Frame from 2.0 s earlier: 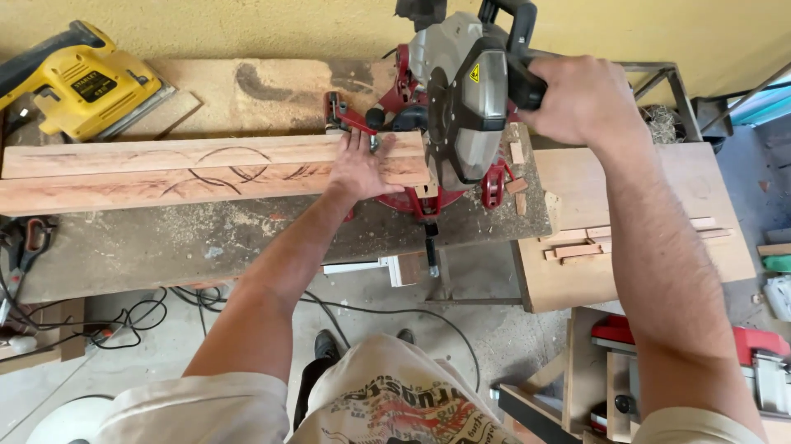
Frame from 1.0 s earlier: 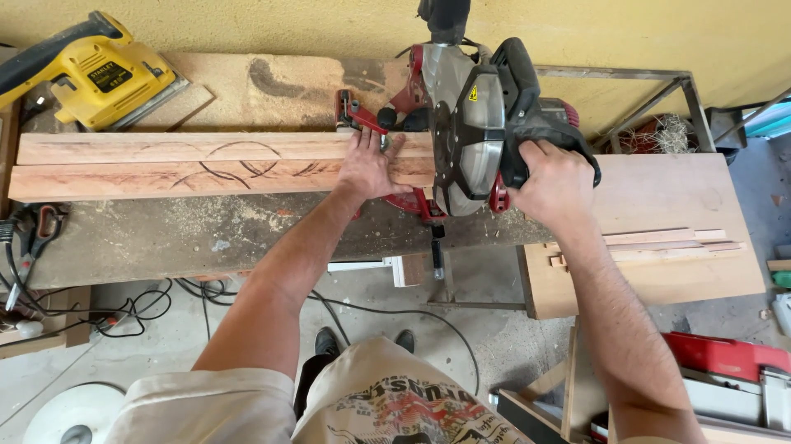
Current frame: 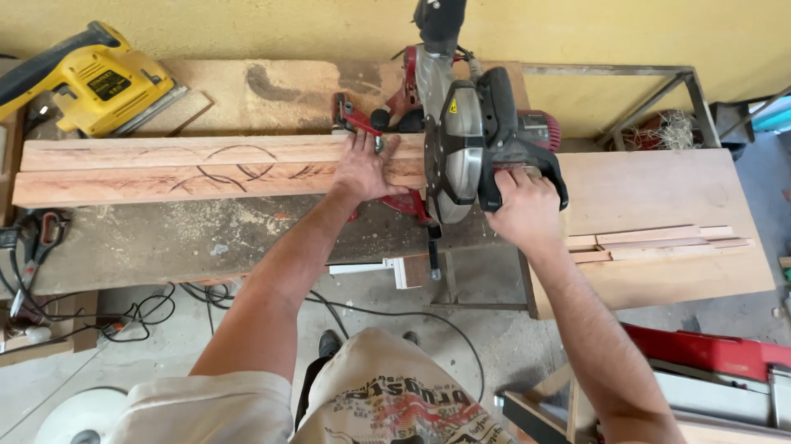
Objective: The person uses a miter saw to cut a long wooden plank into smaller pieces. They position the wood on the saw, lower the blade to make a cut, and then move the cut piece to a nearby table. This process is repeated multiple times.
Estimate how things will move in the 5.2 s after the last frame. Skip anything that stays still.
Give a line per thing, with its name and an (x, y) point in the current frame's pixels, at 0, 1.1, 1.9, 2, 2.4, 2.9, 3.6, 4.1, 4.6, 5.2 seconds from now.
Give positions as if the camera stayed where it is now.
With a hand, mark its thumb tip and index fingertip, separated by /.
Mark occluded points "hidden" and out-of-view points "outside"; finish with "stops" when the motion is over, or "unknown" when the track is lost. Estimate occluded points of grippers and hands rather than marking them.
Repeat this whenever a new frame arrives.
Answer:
miter saw head with black handle: (472, 146) (489, 48) stops
reddish wooden plank with dark curved marks: (222, 181) (237, 182) (234, 182) (231, 180) (143, 198) (104, 115) (239, 197) (246, 182) stops
left hand: (410, 200)/(398, 146) (403, 200)/(394, 146) (199, 177)/(209, 181) (203, 175)/(209, 178) (131, 195)/(140, 189) (143, 243)/(104, 175) (307, 210)/(312, 186) (298, 186)/(284, 167) (22, 186)/(38, 187) (55, 173)/(29, 170)
right hand: (495, 204)/(503, 187) (413, 196)/(415, 172) (410, 188)/(415, 171) (410, 188)/(416, 170) (385, 217)/(405, 198) (325, 255)/(320, 253) (399, 213)/(407, 173) (402, 197)/(411, 165) (403, 196)/(418, 155) (402, 193)/(420, 155)

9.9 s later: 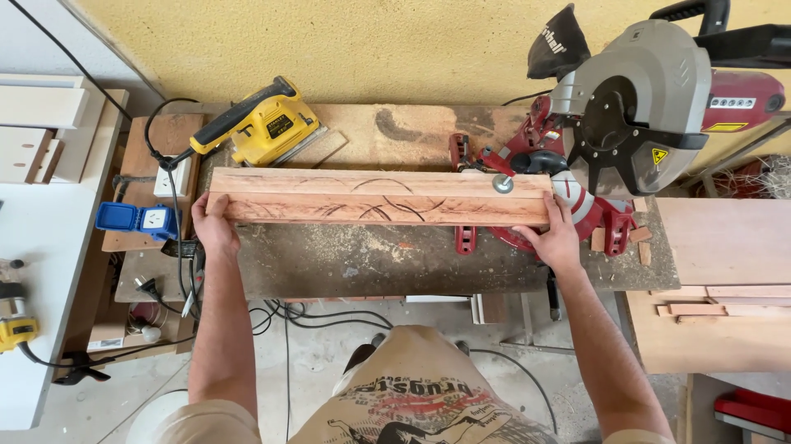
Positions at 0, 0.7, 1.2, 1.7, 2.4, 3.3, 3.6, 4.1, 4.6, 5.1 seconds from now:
miter saw head with black handle: (662, 102) (662, 102) (662, 102) (662, 102) (662, 102) (664, 121) (657, 145) (642, 166) (624, 177) (619, 183)
reddish wooden plank with dark curved marks: (378, 208) (378, 209) (370, 214) (380, 214) (390, 217) (392, 217) (386, 219) (372, 216) (363, 215) (363, 214)
left hand: (222, 196)/(204, 193) (222, 198)/(206, 190) (514, 242)/(499, 202) (515, 203)/(489, 180) (510, 202)/(486, 185) (532, 195)/(505, 190) (533, 194)/(504, 192) (516, 200)/(497, 187) (507, 201)/(492, 182) (507, 201)/(491, 182)
right hand: (515, 229)/(546, 192) (515, 229)/(547, 193) (515, 233)/(548, 196) (515, 232)/(551, 197) (528, 236)/(560, 199) (733, 92)/(776, 94) (724, 153)/(728, 143) (692, 204)/(709, 187) (665, 229)/(682, 208) (652, 237)/(671, 220)

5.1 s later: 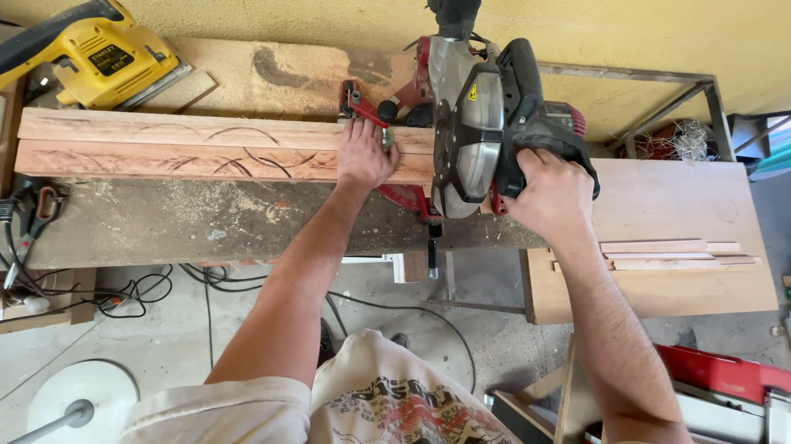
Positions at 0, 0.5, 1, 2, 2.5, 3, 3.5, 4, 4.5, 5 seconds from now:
miter saw head with black handle: (484, 131) (478, 148) (511, 71) (514, 39) stops
reddish wooden plank with dark curved marks: (226, 164) (223, 164) (231, 163) (222, 159) (229, 161) (266, 171) (267, 171) (262, 171) (231, 184) (329, 295)
small wooden offcut: hidden hidden (509, 175) (547, 161) (531, 163) hidden hidden hidden hidden hidden
left hand: (393, 152)/(377, 131) (392, 153)/(377, 132) (401, 141)/(382, 135) (384, 148)/(367, 132) (388, 150)/(371, 134) (289, 159)/(285, 150) (22, 154)/outside (27, 147)/(15, 135) outside unknown
right hand: (505, 188)/(523, 170) (492, 213)/(507, 192) (568, 65)/(603, 19) (542, 171)/(542, 162) (412, 166)/(429, 154) (415, 166)/(435, 160) (417, 165)/(442, 163) (407, 164)/(431, 160) (422, 193)/(434, 185) outside

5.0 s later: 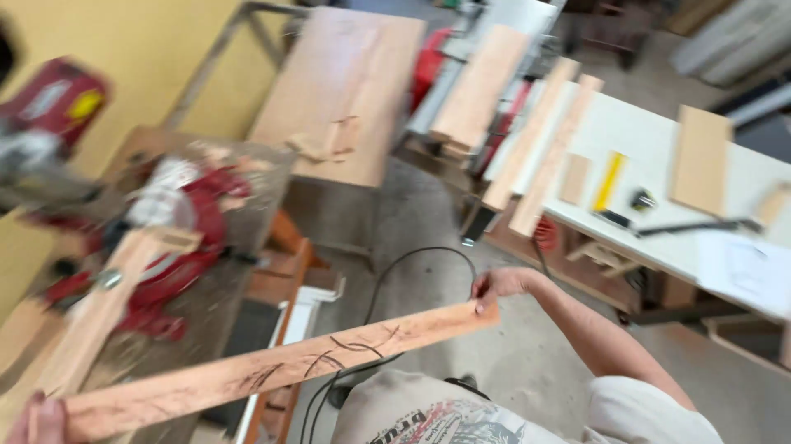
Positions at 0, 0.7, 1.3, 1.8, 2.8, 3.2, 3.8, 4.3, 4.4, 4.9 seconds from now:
reddish wooden plank with dark curved marks: (290, 363) (583, 173) (561, 144) (555, 149) (561, 152) (561, 152) hidden hidden hidden hidden
pale wooden plank with faint marks: (531, 133) (531, 133) (533, 127) (533, 117) (476, 180) (351, 322) (214, 409) (146, 348) (147, 339) (129, 346)
right hand: (476, 313)/(475, 306) (589, 327)/(604, 302) (533, 187)/(557, 188) (524, 192)/(549, 196) (534, 54)/(545, 29) (340, 193)/(329, 162) (237, 201)/(229, 190) (208, 180)/(203, 180) (210, 178)/(209, 174) (212, 187)/(201, 180)

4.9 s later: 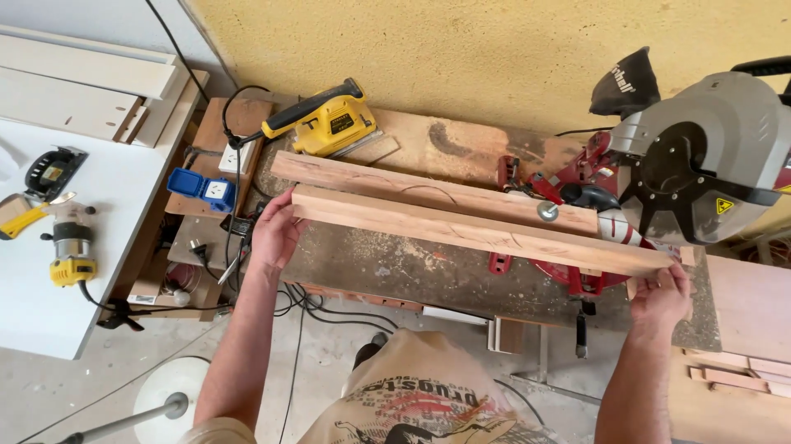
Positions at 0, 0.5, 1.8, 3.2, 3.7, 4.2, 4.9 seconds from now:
miter saw head with black handle: (723, 154) (723, 154) (723, 154) (723, 154) (723, 154) (730, 160) (693, 205)
pale wooden plank with faint marks: (482, 233) (437, 217) (413, 214) (409, 212) (434, 217) (427, 219) (404, 212)
left hand: (292, 208)/(292, 192) (278, 183)/(264, 175) (268, 183)/(266, 175) (560, 266)/(567, 237) (556, 259)/(568, 228) (572, 259)/(576, 231) (554, 257)/(562, 229)
right hand: (660, 274)/(671, 266) (574, 254)/(611, 237) (577, 261)/(597, 233) (567, 259)/(586, 230) (567, 262)/(584, 232) outside (742, 257)/(763, 240)

